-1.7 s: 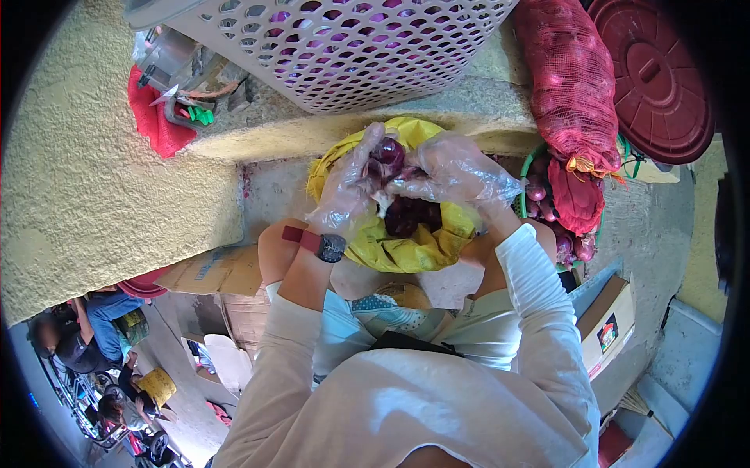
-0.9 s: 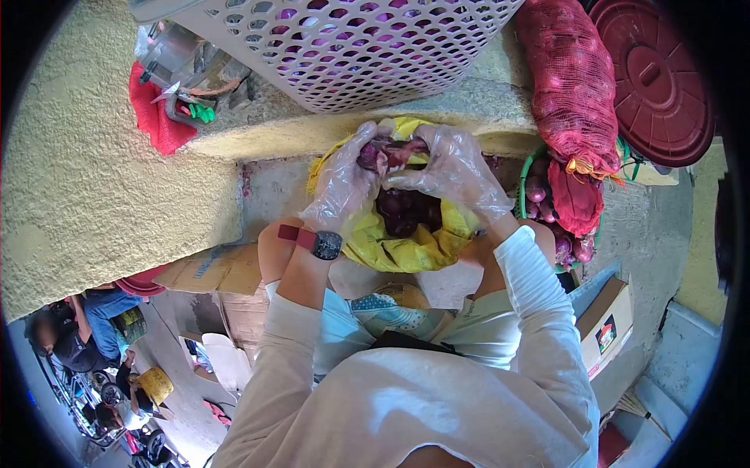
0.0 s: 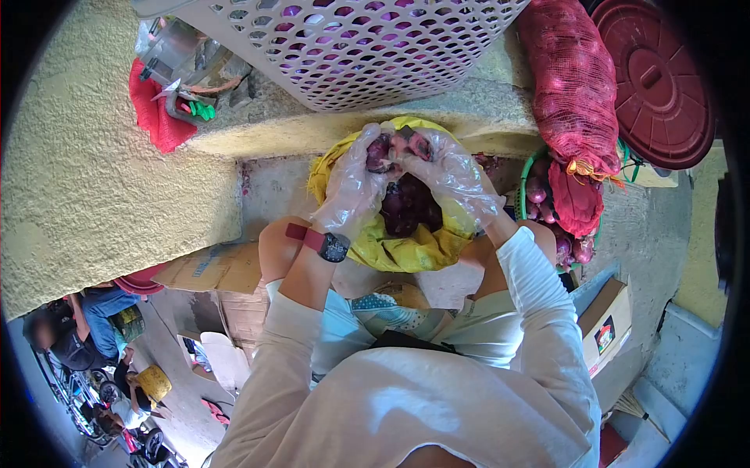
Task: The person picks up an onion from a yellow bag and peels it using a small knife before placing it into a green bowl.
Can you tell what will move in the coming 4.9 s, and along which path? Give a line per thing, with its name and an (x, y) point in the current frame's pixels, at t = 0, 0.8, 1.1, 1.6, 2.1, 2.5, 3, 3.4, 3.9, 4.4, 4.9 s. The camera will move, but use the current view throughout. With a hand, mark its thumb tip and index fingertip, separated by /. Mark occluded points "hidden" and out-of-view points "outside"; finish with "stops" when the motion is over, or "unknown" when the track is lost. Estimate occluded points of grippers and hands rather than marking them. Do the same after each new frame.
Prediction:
red onion: (380, 153) (355, 145) (363, 147) (383, 153) (386, 158) (380, 156) (372, 151) (377, 154) stops
small knife: (405, 136) (387, 172) (393, 166) (401, 139) (403, 159) (394, 176) (395, 181) (402, 146) stops
left hand: (366, 127)/(383, 130) (333, 127)/(343, 123) (342, 127)/(357, 118) (364, 126)/(390, 141) (369, 125)/(395, 146) (362, 126)/(384, 147) (354, 122)/(379, 131) (353, 122)/(381, 131) (352, 118)/(378, 128) (350, 118)/(387, 128) (369, 123)/(398, 127)
right hand: (393, 159)/(402, 159) (397, 194)/(398, 180) (397, 195)/(398, 177) (395, 169)/(412, 145) (392, 178)/(408, 161) (392, 200)/(410, 180) (392, 206)/(405, 177) (398, 173)/(420, 147) stops

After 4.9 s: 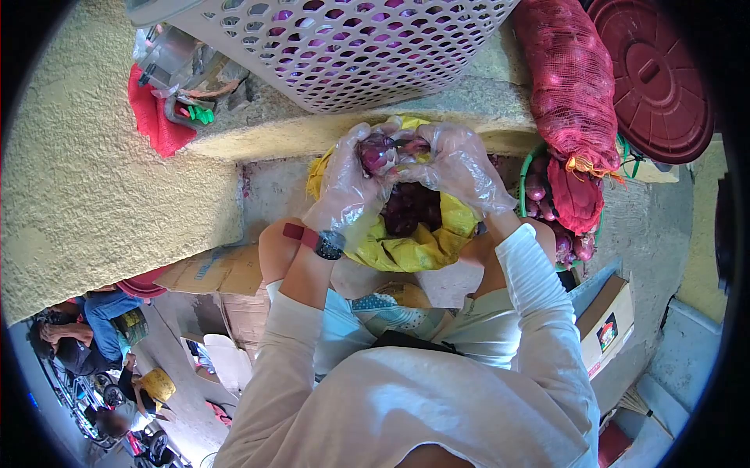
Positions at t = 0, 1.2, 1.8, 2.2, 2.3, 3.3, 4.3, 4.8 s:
red onion: (376, 154) (376, 154) (375, 157) (369, 151) (373, 153) (361, 147) (380, 154) (380, 152)
small knife: (401, 143) (395, 153) (395, 194) (398, 180) (400, 153) (392, 184) (401, 151) (400, 155)
left hand: (365, 124)/(394, 127) (360, 121)/(384, 131) (352, 122)/(383, 137) (346, 120)/(372, 134) (350, 120)/(378, 137) (332, 118)/(360, 129) (366, 122)/(396, 131) (357, 124)/(388, 134)
right hand: (397, 177)/(415, 146) (388, 172)/(392, 148) (391, 219)/(415, 193) (394, 204)/(413, 172) (396, 185)/(414, 156) (399, 208)/(423, 187) (396, 181)/(407, 147) (391, 179)/(426, 167)

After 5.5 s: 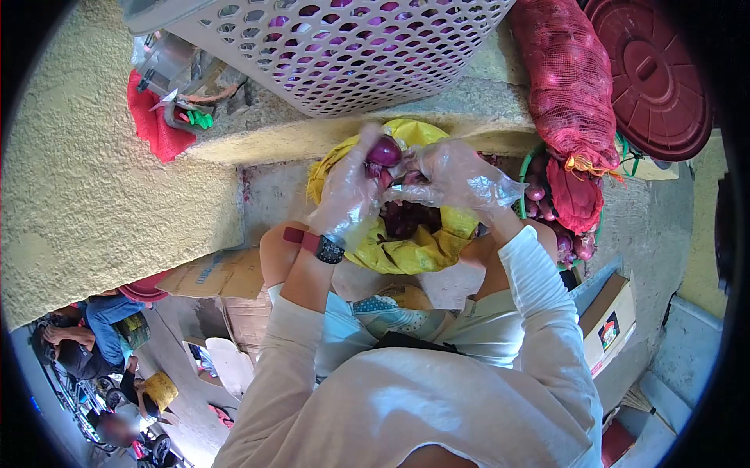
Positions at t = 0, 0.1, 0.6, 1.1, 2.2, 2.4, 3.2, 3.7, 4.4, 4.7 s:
red onion: (383, 154) (386, 157) (376, 155) (383, 159) (377, 154) (374, 156) (377, 161) (380, 163) (381, 172) (381, 173)
small knife: (400, 179) (400, 182) (401, 183) (405, 150) (399, 144) (396, 147) (395, 155) (392, 160) (397, 167) (397, 168)
left hand: (365, 126)/(390, 136) (378, 132)/(392, 140) (364, 126)/(380, 135) (358, 125)/(386, 138) (342, 119)/(385, 116) (339, 119)/(381, 119) (343, 118)/(383, 142) (351, 121)/(387, 149) (360, 123)/(391, 155) (360, 122)/(393, 157)
right hand: (394, 200)/(410, 180) (395, 202)/(404, 180) (398, 205)/(405, 176) (403, 182)/(425, 154) (396, 183)/(416, 151) (390, 186)/(413, 153) (387, 189)/(409, 160) (385, 192)/(411, 163) (397, 195)/(413, 163) (396, 197)/(414, 166)

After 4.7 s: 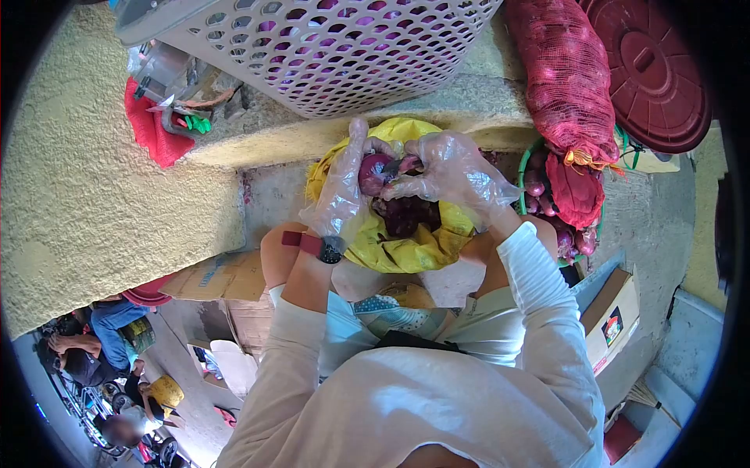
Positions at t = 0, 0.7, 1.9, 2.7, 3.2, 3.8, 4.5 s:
small knife: (393, 167) (394, 173) (398, 164) (402, 155) (398, 156) stops
left hand: (354, 123)/(388, 156) (355, 125)/(391, 159) (349, 121)/(384, 156) (340, 123)/(373, 140) (336, 122)/(373, 142) stops
right hand: (392, 196)/(410, 164) (393, 197)/(417, 175) (390, 191)/(415, 157) (394, 180)/(421, 150) (388, 179)/(415, 166) (388, 187)/(416, 168) (386, 181)/(412, 164)

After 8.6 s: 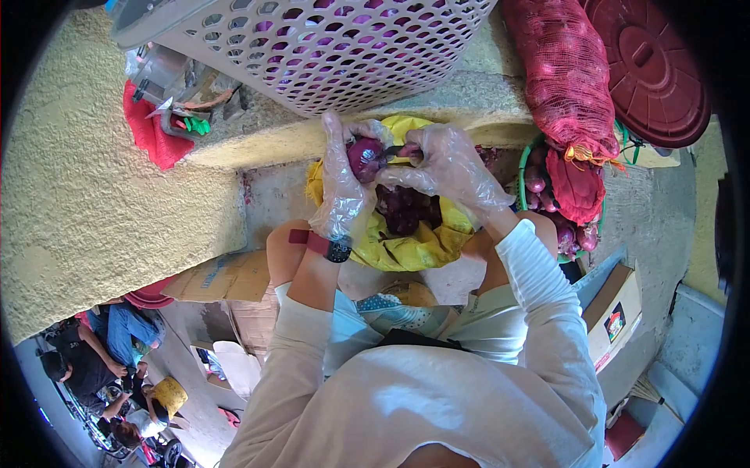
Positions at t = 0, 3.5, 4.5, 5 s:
red onion: (366, 158) (341, 133) stops
left hand: (322, 118)/(364, 135) (311, 130)/(327, 105) (310, 129)/(331, 114) (304, 132)/(331, 113)

